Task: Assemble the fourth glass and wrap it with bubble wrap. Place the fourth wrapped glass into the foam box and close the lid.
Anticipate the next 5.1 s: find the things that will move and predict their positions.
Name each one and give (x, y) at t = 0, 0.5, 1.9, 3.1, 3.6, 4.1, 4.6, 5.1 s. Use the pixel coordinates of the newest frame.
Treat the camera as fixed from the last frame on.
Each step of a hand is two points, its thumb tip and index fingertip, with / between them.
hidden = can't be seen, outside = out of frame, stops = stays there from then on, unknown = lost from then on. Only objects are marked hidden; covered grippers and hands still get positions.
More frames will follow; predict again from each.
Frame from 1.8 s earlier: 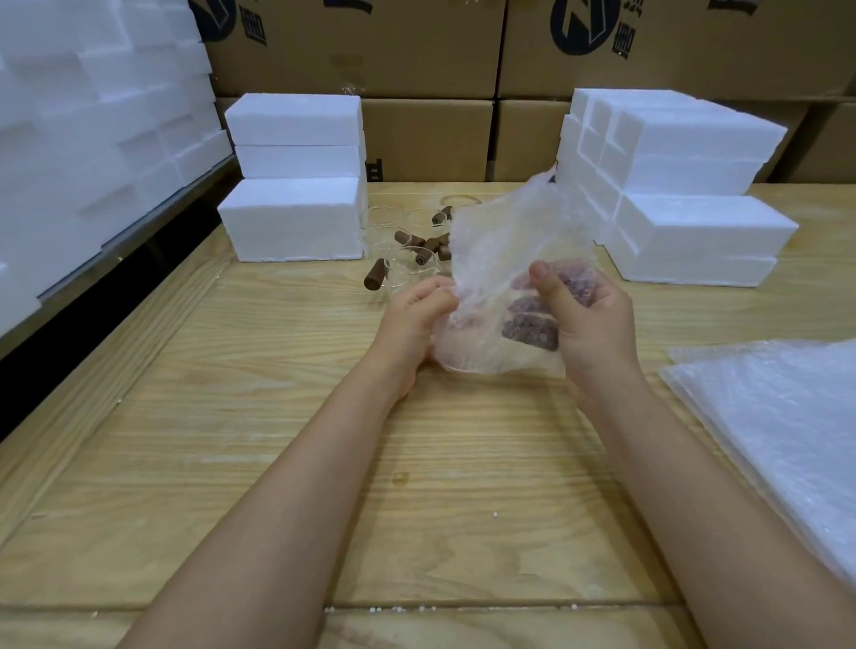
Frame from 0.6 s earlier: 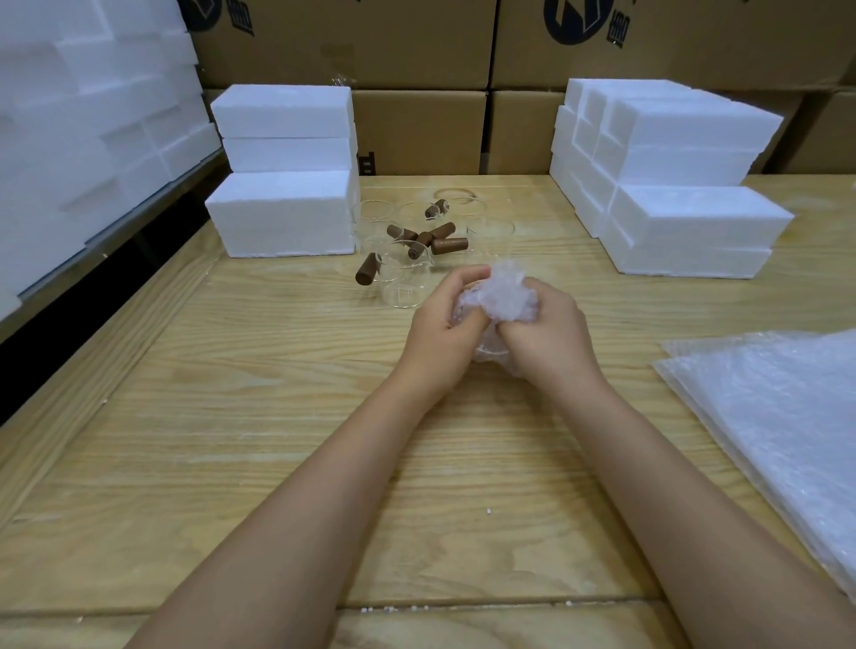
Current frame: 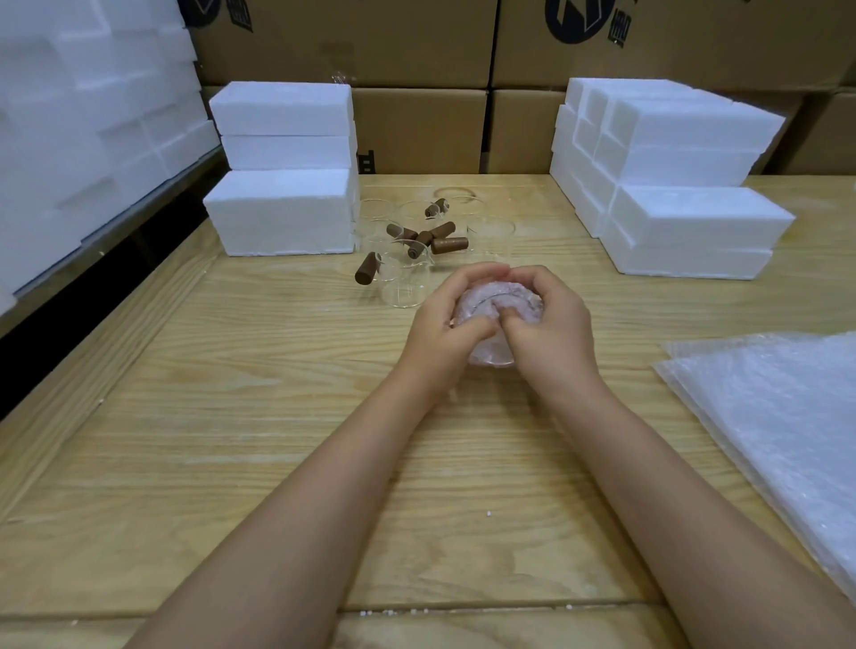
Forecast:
bubble-wrapped glass cup with wooden handle: (495, 321) (480, 302) (471, 298) (306, 305) stops
white foam box base: (700, 217) (700, 217) (700, 217) (700, 217) (700, 217) (700, 217) (649, 232) (605, 243)
white foam box lid: (690, 261) (690, 261) (690, 261) (690, 261) (690, 261) (690, 261) (652, 273) (609, 299)
left hand: (493, 322)/(506, 272) (456, 312)/(473, 256) (478, 294)/(461, 268) (328, 327)/(288, 248) (529, 313)/(526, 274) (638, 280)/(602, 232) (582, 287)/(577, 265) (531, 296)/(527, 250)
right hand: (500, 306)/(492, 284) (480, 305)/(493, 271) (525, 274)/(523, 270) (496, 303)/(487, 294) (740, 229)/(769, 236) (783, 207)/(761, 240) (768, 219)/(739, 259) (697, 252)/(684, 250)

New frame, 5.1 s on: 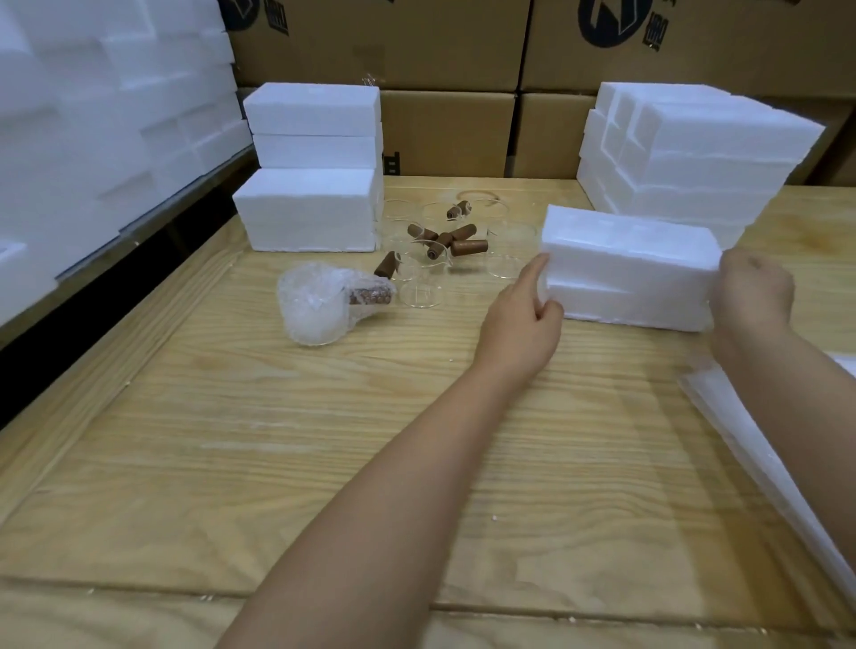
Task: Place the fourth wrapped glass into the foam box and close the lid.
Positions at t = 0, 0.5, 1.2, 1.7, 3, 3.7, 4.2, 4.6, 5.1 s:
bubble-wrapped glass cup with wooden handle: (324, 302) (324, 302) (324, 302) (324, 302) (441, 286) (470, 293) (467, 293) (464, 324) (462, 329)
white foam box base: (629, 249) (625, 257) (503, 359) (500, 350) (491, 368) stops
left hand: (549, 300)/(547, 254) (549, 287)/(534, 251) (405, 312)/(407, 329) (354, 285)/(301, 233) (467, 336)/(420, 244) (451, 289)/(442, 232) (450, 311)/(446, 234) (441, 362)/(464, 274) (431, 344)/(449, 314)
right hand: (728, 262)/(713, 260) (732, 275)/(709, 260) (603, 294)/(595, 323) (582, 325)/(592, 334) (508, 303)/(503, 269) (554, 255)/(562, 313) (548, 265)/(553, 317) (528, 294)/(521, 296) (519, 317)/(518, 309)

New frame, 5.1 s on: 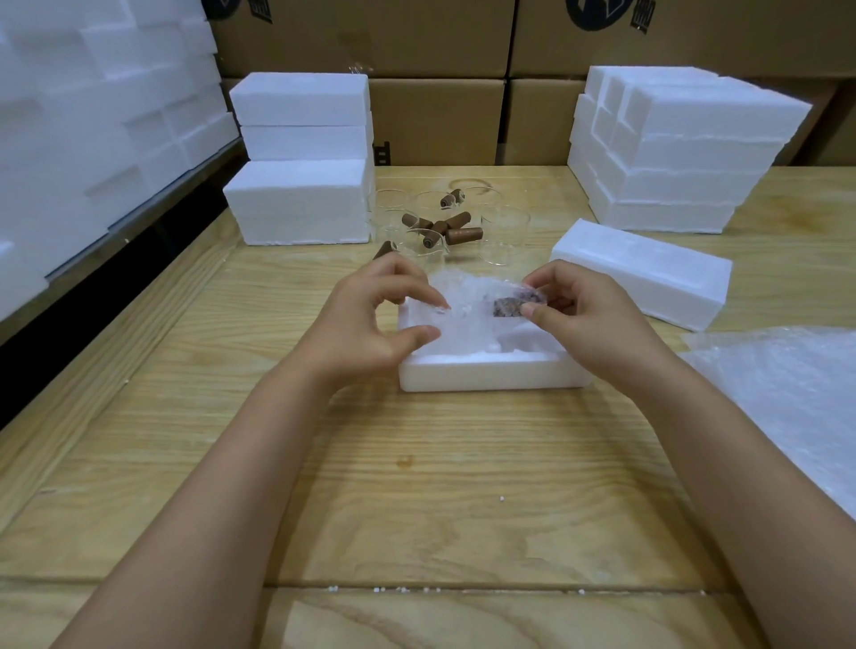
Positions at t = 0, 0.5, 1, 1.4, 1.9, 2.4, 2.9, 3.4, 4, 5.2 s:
white foam box base: (496, 351) (496, 351) (496, 351) (496, 351) (496, 351) (496, 351) (496, 351) (496, 351) (493, 362) (493, 326)
white foam box lid: (643, 272) (643, 272) (634, 266) (616, 184) (508, 246) (536, 214) (499, 283) (499, 284) (498, 292) (497, 270)
left hand: (432, 332)/(449, 301) (452, 338)/(455, 293) (464, 340)/(442, 254) (454, 322)/(412, 229) (417, 267)/(384, 204) (393, 230)/(375, 180) (394, 266)/(392, 235) (398, 272)/(403, 234) (404, 279)/(411, 250) (422, 330)/(419, 249)
right hand: (518, 302)/(518, 294) (524, 291)/(519, 273) (665, 309)/(668, 276) (661, 233)/(664, 194) (570, 273)/(577, 204) (645, 198)/(688, 173) (591, 255)/(587, 262) (589, 263)/(582, 236) (580, 280)/(584, 245) (557, 332)/(566, 238)

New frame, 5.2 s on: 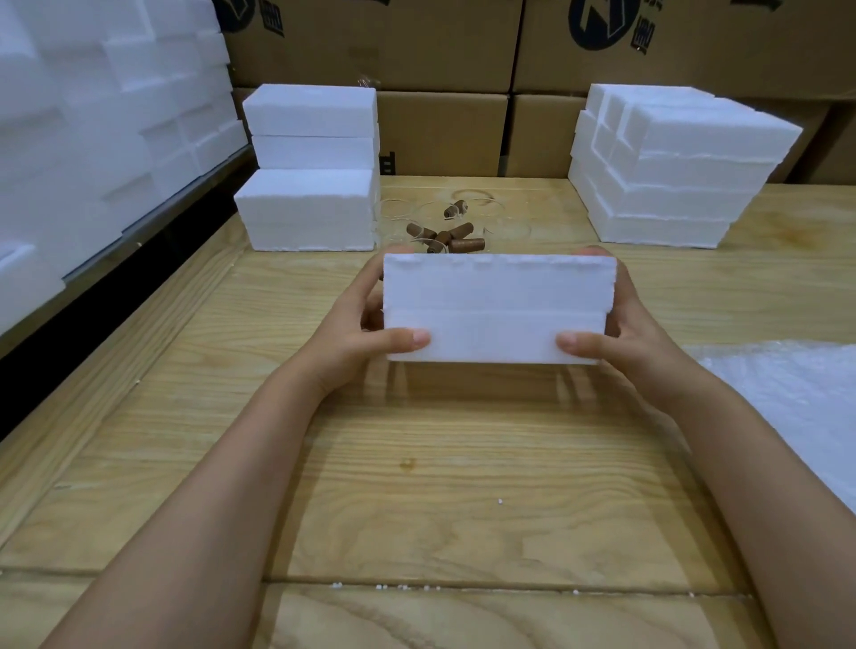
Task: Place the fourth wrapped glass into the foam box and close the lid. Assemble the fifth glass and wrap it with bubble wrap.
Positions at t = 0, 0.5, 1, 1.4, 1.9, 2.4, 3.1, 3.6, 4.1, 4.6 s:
white foam box base: (495, 336) (485, 326) (330, 161) (293, 160) (299, 176) stops
white foam box lid: (499, 282) (491, 272) (337, 105) (292, 114) (295, 131) stops
clear glass cup with wooden handle: (422, 266) (422, 266) (422, 266) (422, 266) (422, 266) (422, 266) (426, 273) (431, 273) (455, 290) (462, 287)
left hand: (426, 338)/(424, 260) (413, 319)/(400, 234) (284, 166)/(265, 117) (250, 156)/(235, 109) (266, 180)/(204, 117) (339, 237)/(309, 211) (375, 281)/(357, 248) (450, 295)/(395, 230) (482, 317)/(453, 262) (479, 326)/(456, 253)
right hand: (556, 342)/(565, 253) (551, 334)/(568, 244) (384, 174)/(417, 71) (330, 172)/(356, 102) (336, 190)/(361, 103) (533, 191)/(546, 181) (416, 282)/(423, 246) (437, 284)/(434, 276) (522, 249)/(523, 251) (519, 257)/(509, 267)

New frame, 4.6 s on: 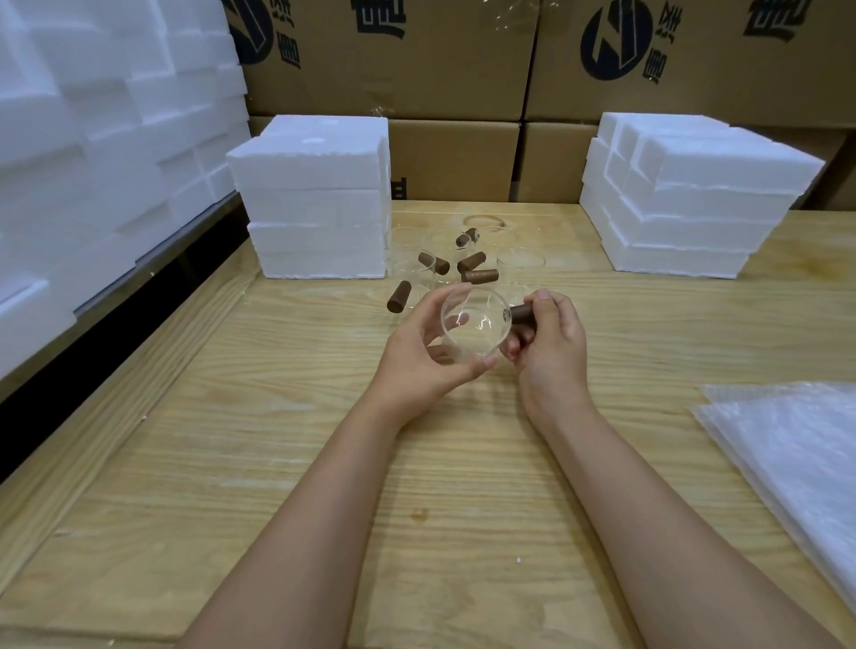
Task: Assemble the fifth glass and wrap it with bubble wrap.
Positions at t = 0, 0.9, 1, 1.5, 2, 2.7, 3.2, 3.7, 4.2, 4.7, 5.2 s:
clear glass cup with wooden handle: (476, 322) (476, 340) (475, 339) (463, 324) (460, 325) (469, 334) (457, 320) (477, 308) (464, 319) (477, 334) (451, 312)
left hand: (493, 364)/(471, 289) (484, 364)/(489, 300) (481, 363)/(487, 298) (484, 361)/(462, 290) (482, 362)/(463, 286) (478, 363)/(478, 296) (473, 362)/(458, 290) (491, 365)/(426, 248) (492, 355)/(464, 275) (491, 364)/(484, 292) (480, 350)/(456, 277)
right hand: (535, 293)/(524, 304) (461, 311)/(507, 283) (443, 327)/(488, 291) (456, 355)/(464, 279) (484, 311)/(464, 286) (436, 361)/(474, 300) (506, 314)/(511, 287) (532, 288)/(527, 307) (510, 286)/(507, 306) (455, 309)/(504, 305) (444, 337)/(467, 276)

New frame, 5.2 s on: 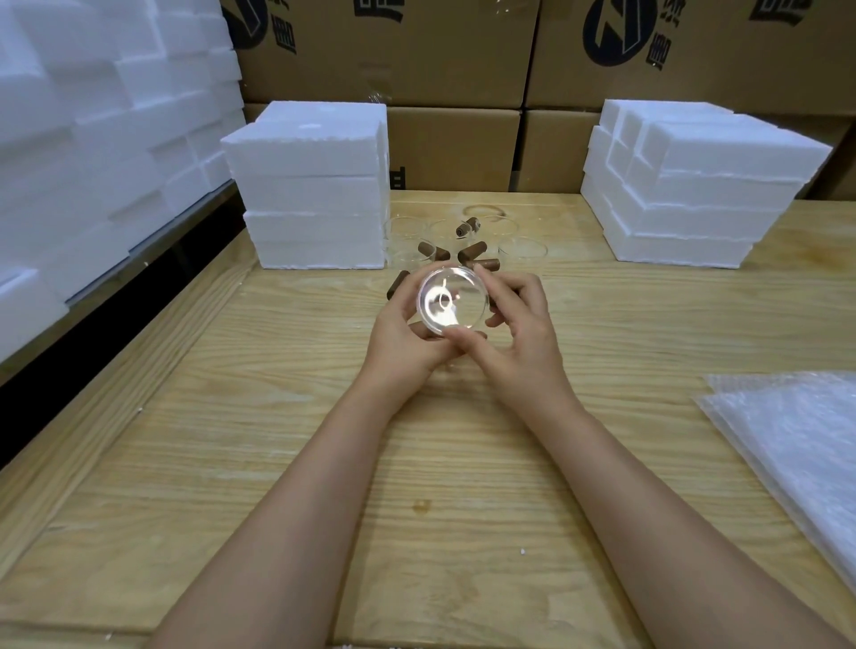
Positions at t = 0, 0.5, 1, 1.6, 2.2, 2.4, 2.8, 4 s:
clear glass cup with wooden handle: (452, 301) (455, 308) (478, 320) (472, 316) (468, 305) (467, 309) (470, 315) (456, 299)
left hand: (482, 340)/(457, 265) (488, 349)/(459, 266) (490, 355)/(479, 278) (499, 351)/(475, 275) (499, 338)/(473, 273) (501, 344)/(471, 279) (512, 343)/(477, 265) (447, 293)/(446, 266)
right hand: (445, 327)/(468, 265) (486, 288)/(478, 270) (453, 299)/(493, 294) (480, 285)/(487, 298) (528, 292)/(514, 298) (528, 290)/(515, 291) (528, 294)/(513, 285) (436, 308)/(493, 298)

